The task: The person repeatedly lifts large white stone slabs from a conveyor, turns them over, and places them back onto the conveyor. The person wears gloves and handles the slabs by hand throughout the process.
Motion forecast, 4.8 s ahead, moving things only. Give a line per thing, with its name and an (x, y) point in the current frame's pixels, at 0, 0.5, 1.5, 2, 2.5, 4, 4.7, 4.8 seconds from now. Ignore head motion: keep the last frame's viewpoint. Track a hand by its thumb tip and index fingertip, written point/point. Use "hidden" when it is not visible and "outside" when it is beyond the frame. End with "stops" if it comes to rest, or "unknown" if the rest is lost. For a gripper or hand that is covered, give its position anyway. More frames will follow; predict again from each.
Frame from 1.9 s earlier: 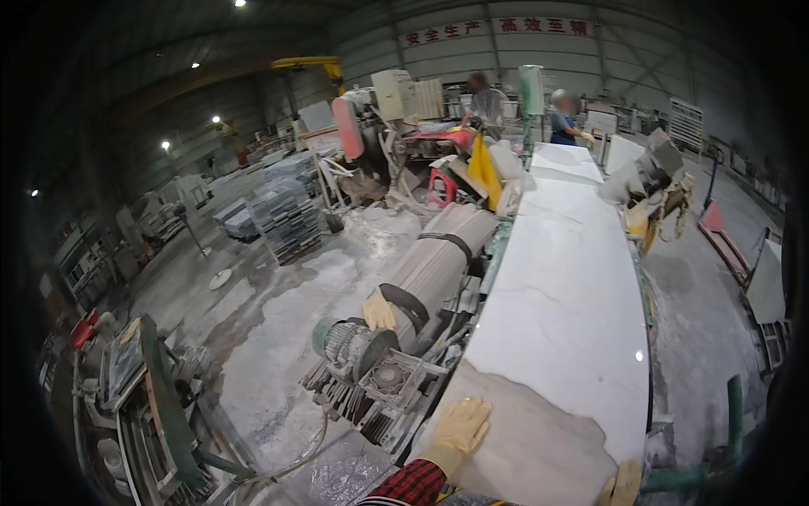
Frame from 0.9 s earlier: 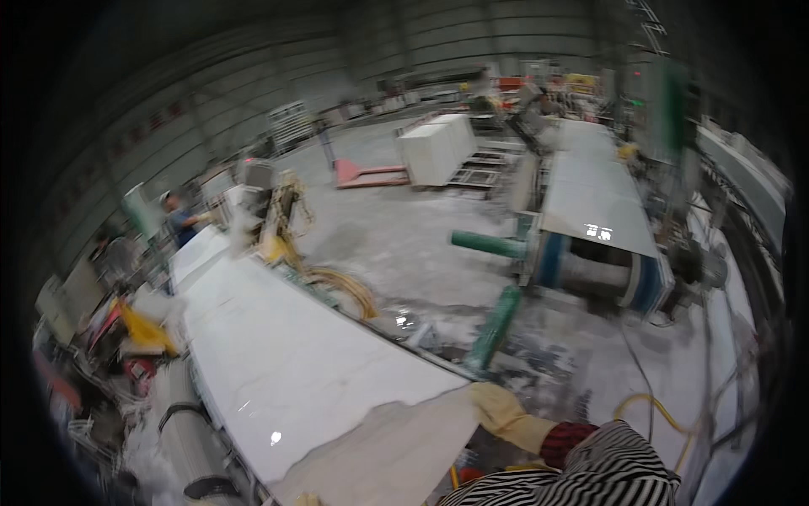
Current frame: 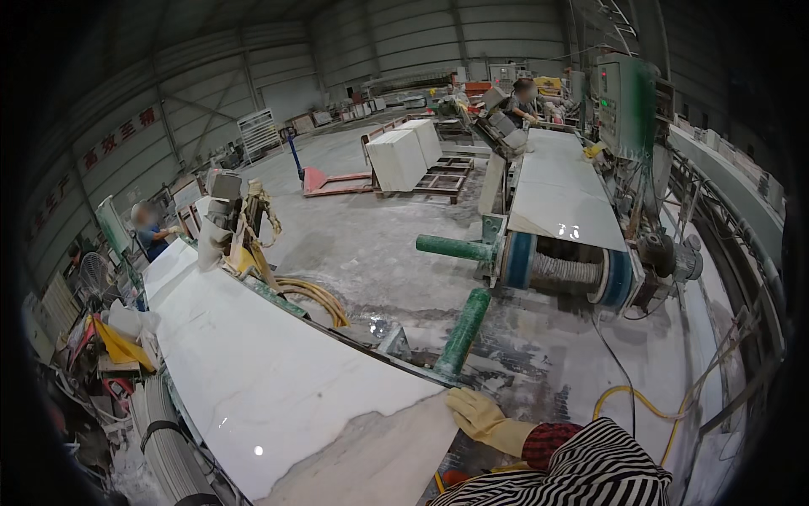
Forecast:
white marble slab with a grey-brown patch: (329, 420) (329, 420) (329, 420) (341, 408) (343, 413) (344, 421) stops
left hand: outside outside/(291, 498) (301, 489)/(285, 483) (299, 491)/(285, 486) (316, 493)/(293, 487) (327, 502)/(305, 494) stops
right hand: (457, 414)/(450, 400) (442, 413)/(435, 392) (474, 405)/(473, 387) (453, 440)/(449, 448) (438, 448)/(452, 461) (450, 457)/(449, 462) (451, 455)/(465, 472) (452, 457)/(465, 474)

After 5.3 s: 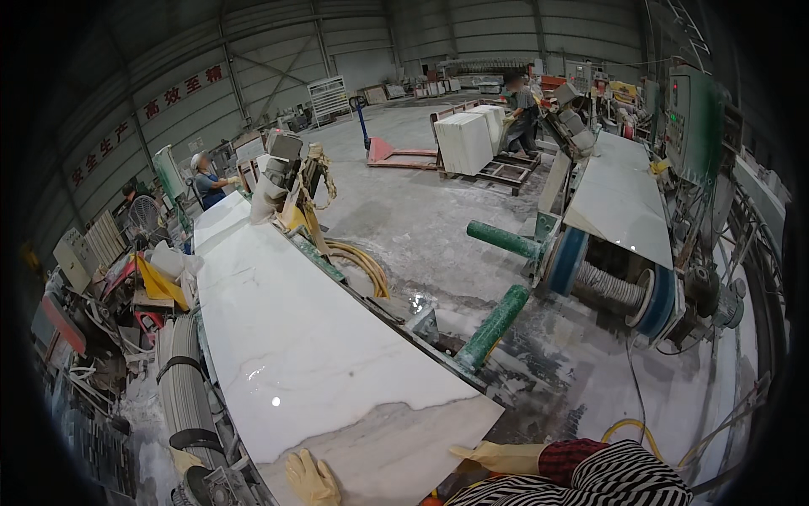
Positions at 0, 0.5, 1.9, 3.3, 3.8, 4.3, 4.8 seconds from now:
white marble slab with a grey-brown patch: (363, 393) (366, 395) (363, 404) (365, 411) (363, 419) (357, 427) (358, 430)
right hand: (450, 451)/(454, 466) (455, 453)/(456, 463) (469, 462)/(466, 465) (476, 472)/(468, 468) (474, 473)/(469, 461) (480, 477)/(483, 469) (486, 481)/(489, 474)

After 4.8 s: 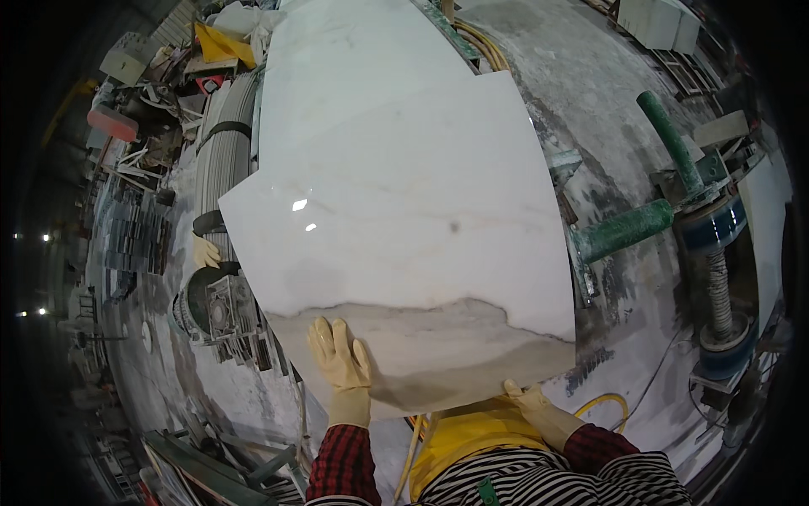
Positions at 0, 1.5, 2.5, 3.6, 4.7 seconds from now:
white marble slab with a grey-brown patch: (411, 259) (450, 250) (735, 248) (708, 300) (719, 287)
left hand: (357, 340)/(339, 321) (312, 143)/(302, 162) (635, 115)/(611, 116) (683, 213)/(658, 214) (695, 199)/(672, 199)
right hand: (504, 381)/(510, 371) (481, 379)/(472, 364) (743, 341)/(735, 341) (670, 423)/(663, 422) (690, 401)/(686, 400)

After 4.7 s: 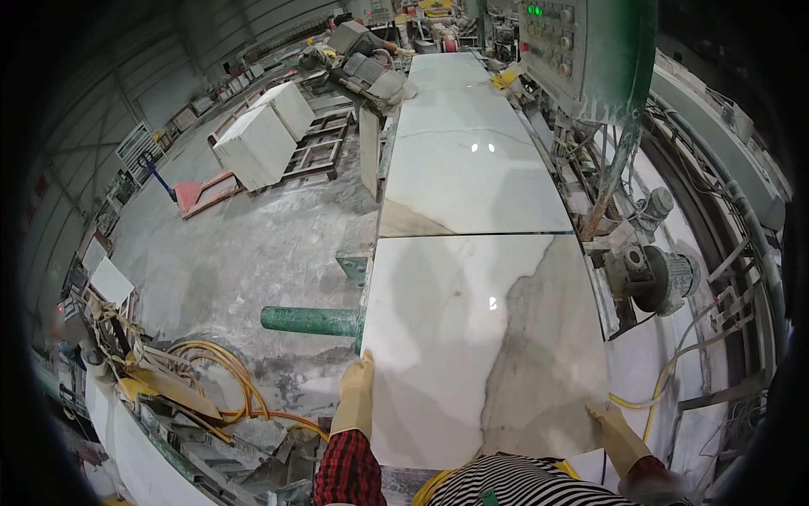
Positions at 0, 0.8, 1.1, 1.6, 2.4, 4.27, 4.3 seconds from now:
white marble slab with a grey-brown patch: (480, 339) (481, 333) (480, 332) (482, 329) (480, 320) (486, 322) (477, 323)
left hand: (367, 349)/(364, 365) (367, 344)/(364, 359) (367, 341)/(365, 357) (369, 339)/(361, 352) (374, 338)/(367, 353) (272, 465)/(260, 460) (262, 483)/(248, 477)
right hand: (587, 407)/(588, 398) (588, 399)/(587, 395) (585, 398)/(583, 395) (546, 346)/(564, 316) (512, 310)/(529, 282) (472, 410)/(458, 392) (472, 410)/(458, 392)

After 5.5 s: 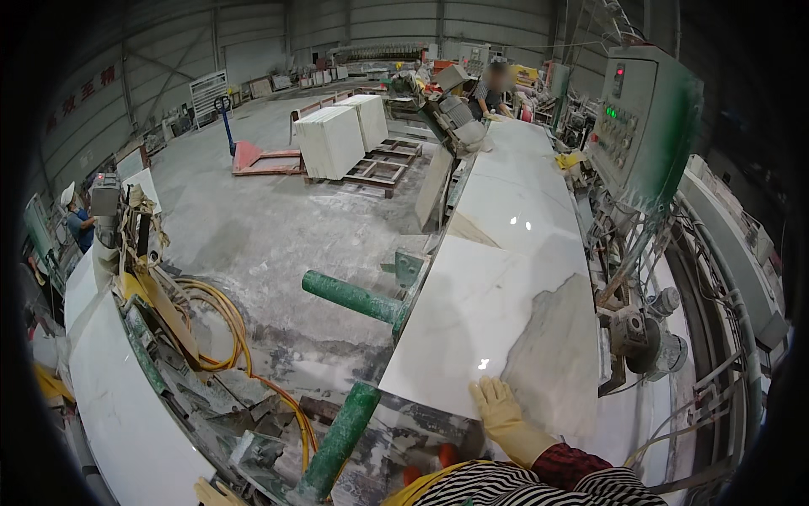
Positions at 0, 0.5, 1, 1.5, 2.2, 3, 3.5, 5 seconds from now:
white marble slab with a grey-brown patch: (503, 334) (504, 331) (506, 328) (503, 327) (516, 322) (521, 315) (518, 310) (516, 319)
right hand: (483, 407)/(475, 384) (485, 406)/(477, 383) (488, 403)/(478, 380) (489, 401)/(479, 378) (497, 400)/(486, 372) (502, 396)/(492, 365) (469, 398)/(468, 370) (587, 396)/(588, 387)

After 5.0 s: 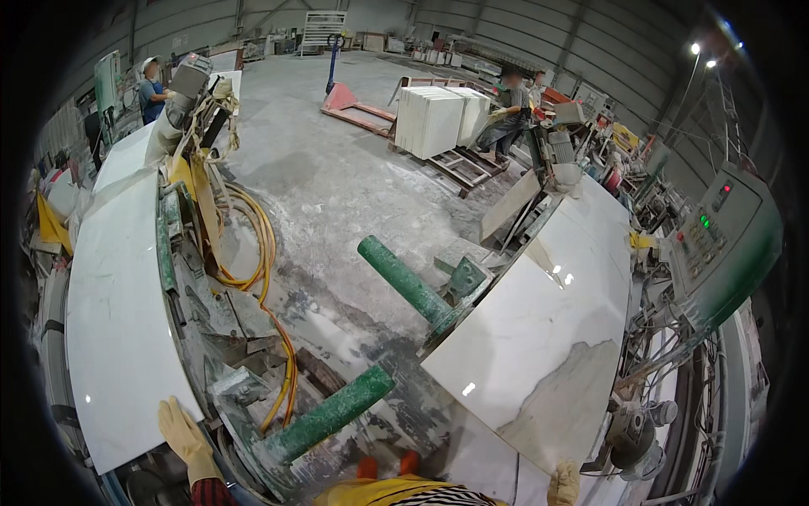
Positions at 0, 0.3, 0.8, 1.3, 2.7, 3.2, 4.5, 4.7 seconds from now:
white marble slab with a grey-brown patch: (537, 367) (537, 367) (540, 365) (541, 358) (541, 355) stops
left hand: (180, 414)/(169, 400) (181, 416)/(169, 400) (184, 413)/(168, 403) (186, 420)/(173, 406) (188, 427)/(176, 413) (189, 430)/(175, 416) (193, 437)/(180, 419) (191, 440)/(178, 423)
right hand: (564, 465)/(567, 457) (570, 475)/(577, 468) (495, 420)/(503, 401) (479, 398)/(482, 380) (489, 398)/(488, 390) (494, 401)/(493, 391) (534, 499)/(539, 494) (520, 503)/(527, 496)

